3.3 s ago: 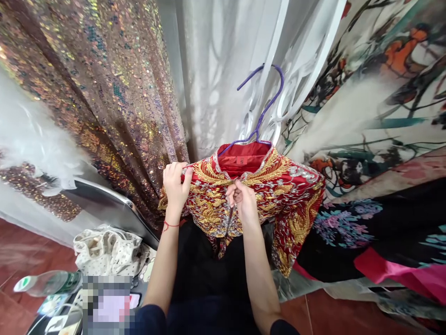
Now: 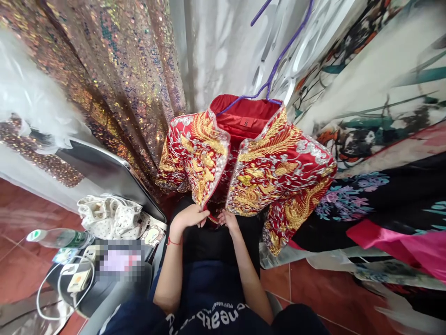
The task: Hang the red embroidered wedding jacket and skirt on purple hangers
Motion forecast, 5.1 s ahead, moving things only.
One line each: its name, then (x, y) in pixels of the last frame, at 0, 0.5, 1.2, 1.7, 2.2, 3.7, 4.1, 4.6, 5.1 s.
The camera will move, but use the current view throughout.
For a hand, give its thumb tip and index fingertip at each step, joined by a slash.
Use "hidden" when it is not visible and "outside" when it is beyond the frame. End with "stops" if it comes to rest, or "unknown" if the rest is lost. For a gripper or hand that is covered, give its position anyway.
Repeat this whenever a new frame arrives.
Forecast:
red and gold embroidered jacket: (245, 167) (246, 165) (245, 159) (259, 168) (317, 192) (197, 286) (231, 325) outside (252, 257)
left hand: (207, 213)/(201, 226) (203, 188)/(205, 182) (173, 128)/(170, 125) (239, 164)/(240, 143) (253, 181)/(247, 150) unknown
right hand: (215, 209)/(216, 210) (249, 182)/(243, 185) (268, 145)/(284, 124) (285, 139)/(279, 139) (435, 166)/(395, 165) (275, 271)/(268, 272) outside unknown

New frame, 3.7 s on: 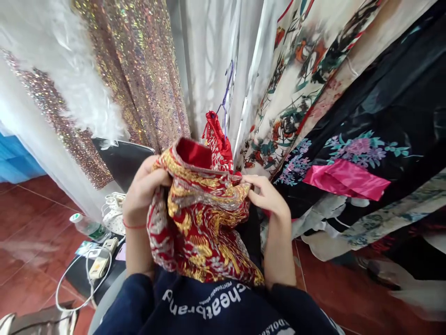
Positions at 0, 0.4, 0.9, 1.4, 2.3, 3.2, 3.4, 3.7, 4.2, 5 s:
red and gold embroidered jacket: (202, 214) (218, 197) (219, 203) (233, 186) (136, 131) (128, 155) stops
red embroidered skirt: (217, 144) (217, 144) (217, 144) (217, 144) (217, 144) (217, 144) (217, 144) (226, 162) (226, 161) (232, 147)
right hand: (248, 192)/(244, 194) (269, 192)/(266, 194) unknown

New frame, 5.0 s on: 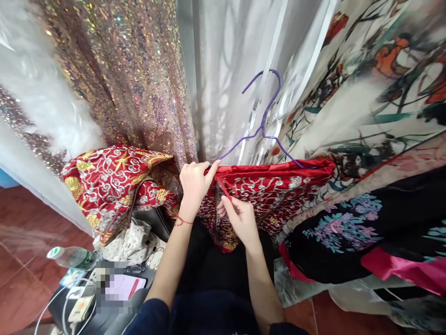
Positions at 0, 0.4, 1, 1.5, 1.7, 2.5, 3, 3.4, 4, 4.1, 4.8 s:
left hand: (219, 163)/(210, 175) (218, 162)/(210, 175) (217, 163)/(211, 171) (216, 166)/(211, 173) (216, 166)/(212, 170) (208, 180)/(212, 168) (210, 174)/(214, 165) (216, 180)/(214, 165) (214, 184)/(214, 166) (213, 184)/(214, 166) (211, 178)/(213, 167)
right hand: (223, 198)/(220, 212) (295, 212)/(283, 231) (316, 231)/(311, 247) (242, 226)/(242, 238) (230, 200)/(227, 208) (217, 187)/(219, 193) (241, 206)/(233, 219) (260, 216)/(259, 231) (217, 210)/(224, 195) (212, 206)/(220, 194) (214, 183)/(219, 184)

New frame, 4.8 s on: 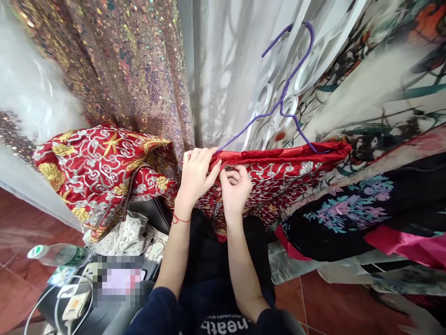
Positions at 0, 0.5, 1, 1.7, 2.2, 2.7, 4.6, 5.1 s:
red embroidered skirt: (265, 184) (263, 184) (266, 182) (268, 183) (263, 185) (268, 185) (249, 186) (241, 193)
left hand: (218, 163)/(219, 151) (216, 160)/(215, 162) (222, 173)/(220, 168) (216, 164)/(221, 163) (219, 161)/(221, 161) (215, 165)/(215, 163) (181, 153)/(187, 150) unknown
right hand: (221, 168)/(226, 169) (221, 169)/(222, 172) (220, 172)/(216, 179) (224, 179)/(220, 191) (218, 197)/(211, 205) (234, 193)/(226, 191) (306, 146)/(303, 154) (286, 154)/(286, 162)

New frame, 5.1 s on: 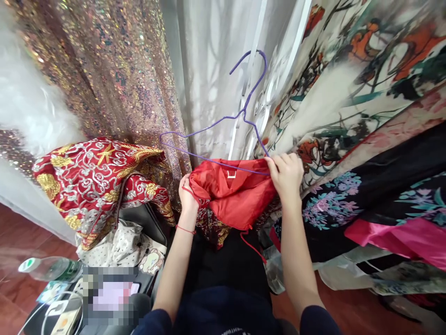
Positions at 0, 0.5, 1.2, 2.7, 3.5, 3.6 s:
red embroidered skirt: (230, 195) (239, 207) (250, 227) (215, 274) (202, 231) (197, 227)
right hand: (267, 156)/(269, 164) (320, 174)/(301, 179) (333, 193)/(313, 198) (292, 211)/(288, 218) (216, 236)/(217, 238) (208, 232)/(212, 231)

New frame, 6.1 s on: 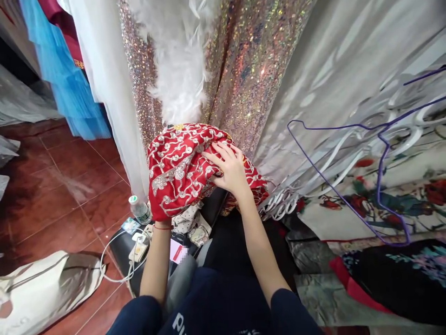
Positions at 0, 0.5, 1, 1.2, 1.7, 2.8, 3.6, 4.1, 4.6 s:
red embroidered skirt: (192, 167) (225, 149) (243, 161) (249, 171) (298, 195) (332, 207) (300, 207) (290, 195) (281, 199)
right hand: (207, 174)/(203, 154) (255, 135)/(243, 131) (253, 158)/(254, 136) (261, 176)/(252, 170) (338, 203)/(337, 204) unknown

